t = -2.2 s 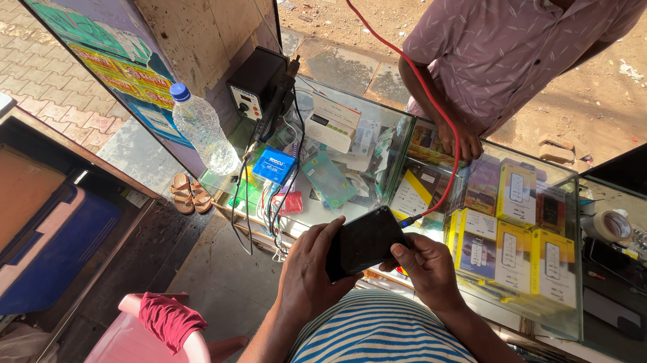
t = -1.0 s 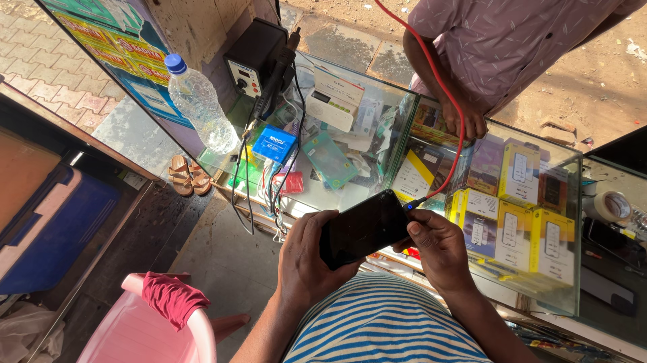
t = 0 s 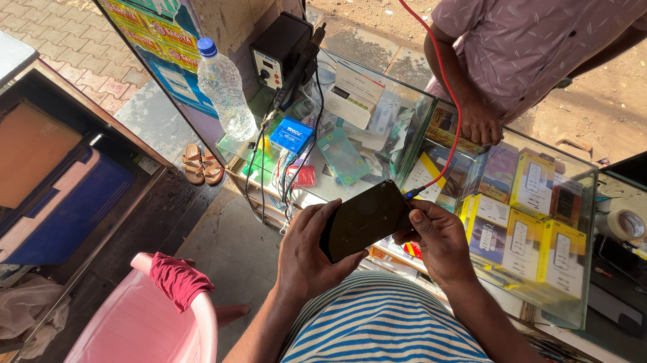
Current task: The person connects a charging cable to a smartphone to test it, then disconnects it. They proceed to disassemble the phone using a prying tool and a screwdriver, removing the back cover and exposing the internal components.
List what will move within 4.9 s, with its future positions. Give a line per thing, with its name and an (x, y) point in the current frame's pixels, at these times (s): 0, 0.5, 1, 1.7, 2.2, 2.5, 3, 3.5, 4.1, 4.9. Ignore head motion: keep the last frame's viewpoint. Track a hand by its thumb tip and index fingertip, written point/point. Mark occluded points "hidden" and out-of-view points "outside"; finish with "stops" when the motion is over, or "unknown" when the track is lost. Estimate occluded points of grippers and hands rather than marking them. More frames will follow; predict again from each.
black smartphone: (366, 221) (365, 220) (362, 231) (354, 242) (351, 252) (350, 257) (368, 282) (408, 327) (387, 304) (387, 267)
red charging cable: (450, 89) (448, 88) (454, 90) (446, 86) (446, 95) (457, 99) (477, 119) (491, 151) (471, 134) (482, 115)
left hand: (363, 254)/(338, 201) (359, 254)/(335, 200) (355, 262)/(336, 207) (345, 270)/(331, 212) (340, 283)/(331, 229) (337, 291)/(328, 233) (359, 319)/(346, 253) outside/(380, 297) (385, 344)/(359, 278) (374, 295)/(361, 240)
right hand: (418, 215)/(403, 205) (418, 215)/(403, 205) (424, 210)/(411, 202) (410, 224)/(402, 220) (409, 234)/(402, 229) (411, 240)/(406, 234) (433, 262)/(426, 254) (462, 287)/(454, 280) (444, 270)/(436, 263) (450, 248)/(440, 239)

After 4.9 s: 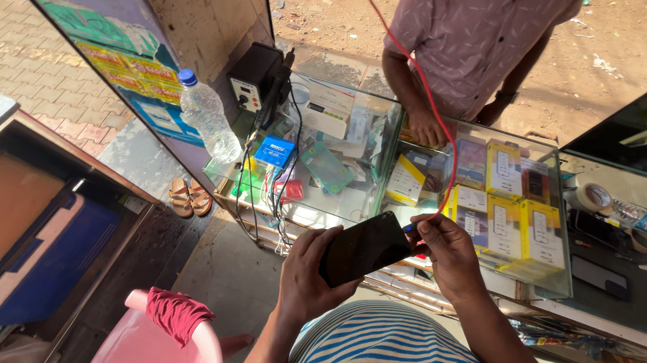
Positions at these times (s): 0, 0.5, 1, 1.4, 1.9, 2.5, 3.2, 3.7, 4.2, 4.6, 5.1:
black smartphone: (365, 249) (367, 243) (364, 238) (361, 234) (364, 233) (362, 235) (372, 244) (374, 246) stops
red charging cable: (431, 101) (426, 86) (405, 80) (386, 66) (395, 71) (387, 66) (418, 75) (417, 79) stops
left hand: (357, 279)/(337, 227) (363, 277)/(343, 223) (368, 270)/(340, 224) (368, 265)/(337, 222) (370, 265)/(339, 220) (369, 266)/(340, 224) (374, 277)/(346, 228) stops
right hand: (423, 226)/(413, 220) (429, 219)/(418, 215) (434, 246)/(404, 247) (431, 251)/(398, 235) (414, 267)/(387, 247) (421, 271)/(390, 243) (411, 250)/(397, 262) (407, 256)/(399, 260) (413, 252)/(416, 235) stops

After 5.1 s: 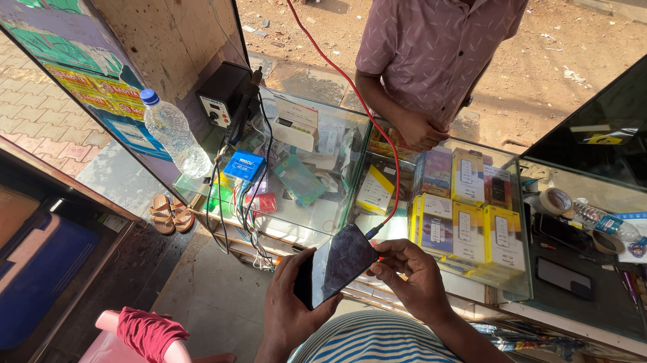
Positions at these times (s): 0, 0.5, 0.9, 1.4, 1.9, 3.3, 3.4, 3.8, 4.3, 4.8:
black smartphone: (337, 266) (339, 265) (331, 260) (294, 222) (228, 94) hidden hidden hidden hidden hidden
red charging cable: (363, 103) (363, 103) (320, 99) (291, 82) (149, 10) hidden hidden hidden hidden hidden
black-rimmed translucent phone case: (564, 277) (564, 277) (564, 277) (564, 277) (564, 277) (564, 277) (564, 277) (564, 277) (564, 277) (600, 274)
left hand: (339, 296)/(311, 249) (338, 297)/(315, 249) (342, 294)/(309, 246) (292, 223)/(282, 224) (239, 106)/(226, 106) (303, 194)/(299, 202) (329, 224)/(325, 231) (475, 274)/(467, 274) (635, 356)/(629, 351) (592, 339)/(573, 339)
right hand: (375, 269)/(376, 251) (385, 258)/(376, 242) (355, 261)/(354, 235) (335, 235)/(334, 211) (381, 239)/(378, 232) (485, 303)/(481, 294) (519, 313)/(513, 303) (631, 326)/(626, 317) (629, 331)/(627, 323) (641, 294)/(645, 292)

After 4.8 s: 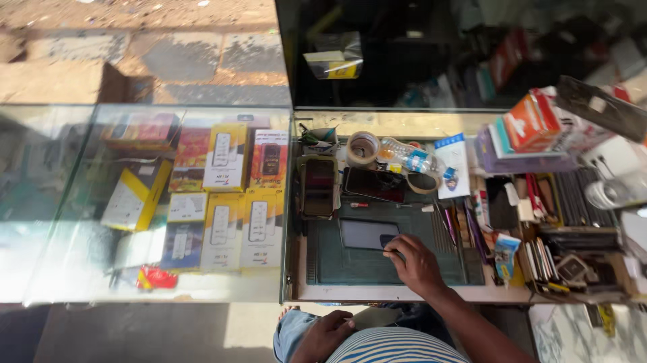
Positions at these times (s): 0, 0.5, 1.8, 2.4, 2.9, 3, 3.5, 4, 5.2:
black-rimmed translucent phone case: (369, 235) (257, 246) stops
pink and blue smartphone with cracked screen: hidden hidden (400, 228) (410, 292) (394, 279) (388, 270) (380, 253) (380, 255) (396, 250)
small black and yellow cutter: hidden hidden (487, 258) (487, 258) (487, 258) (487, 258) (487, 258) (492, 259) (430, 255)
left hand: (352, 319)/(351, 317) (389, 312)/(382, 311) (377, 314)/(374, 303) (416, 309)/(399, 265) (400, 277)/(377, 244) (392, 268)/(367, 237) (383, 253)/(359, 225) (381, 254)/(360, 225) (392, 257)/(386, 224)
right hand: (386, 252)/(389, 247) (308, 224)/(303, 214) (416, 230)/(395, 226) (423, 291)/(408, 291) (410, 291)/(396, 293) (410, 295)/(404, 285) (446, 270)/(448, 265) (489, 270)/(497, 270) (433, 260)/(430, 258)

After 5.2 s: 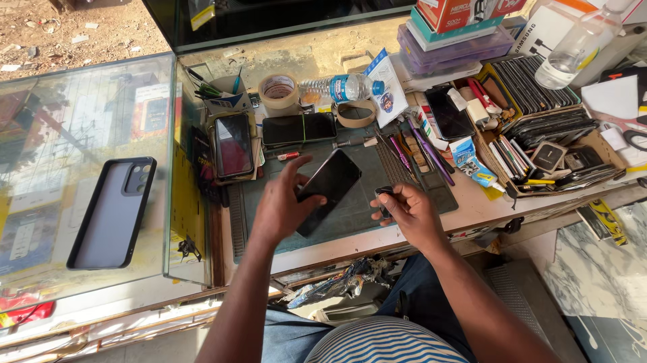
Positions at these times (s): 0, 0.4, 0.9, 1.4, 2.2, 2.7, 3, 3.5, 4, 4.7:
pink and blue smartphone with cracked screen: (326, 192) (336, 208) (331, 208) (321, 206) (323, 214) stops
small black and yellow cutter: (385, 200) (393, 206) (390, 213) (387, 207) (374, 206) (371, 204) (366, 205) (362, 205) (367, 204) (369, 203)
left hand: (322, 203)/(305, 157) (328, 216)/(322, 202) (326, 216)/(309, 204) (314, 202)/(287, 186) (319, 208)/(300, 203) (321, 209)/(299, 203) stops
right hand: (384, 199)/(381, 200) (382, 210)/(380, 205) (375, 216)/(374, 210) (372, 211)/(369, 205) (355, 208)/(354, 201) (355, 206)/(353, 201) (353, 209)/(351, 202) (348, 209)/(347, 201) (355, 209)/(353, 200) (354, 209)/(352, 202)

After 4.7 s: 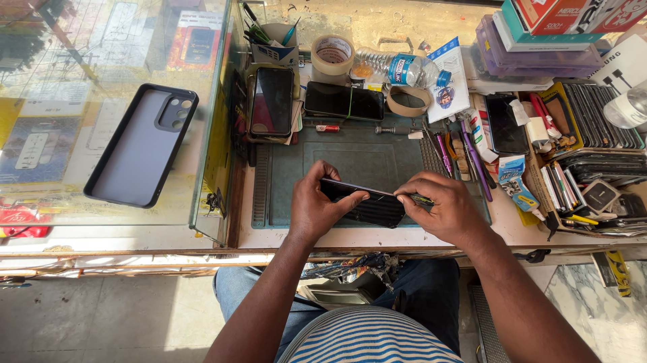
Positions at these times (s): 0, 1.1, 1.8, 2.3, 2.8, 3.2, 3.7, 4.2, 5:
small black and yellow cutter: (420, 200) (400, 194) (455, 188) (443, 185) (438, 185) stops
thin metal prying tool: (457, 163) (457, 163) (457, 163) (457, 163) (459, 143) (472, 165) (473, 182) (469, 228) (472, 232)
right hand: (400, 202)/(399, 193) (383, 197)/(383, 187) (441, 191)/(433, 177) (446, 183)/(449, 171) (441, 165)/(450, 162) (473, 161)/(467, 161) (462, 183)/(462, 179) (422, 219)/(417, 207) (419, 223)/(417, 216)

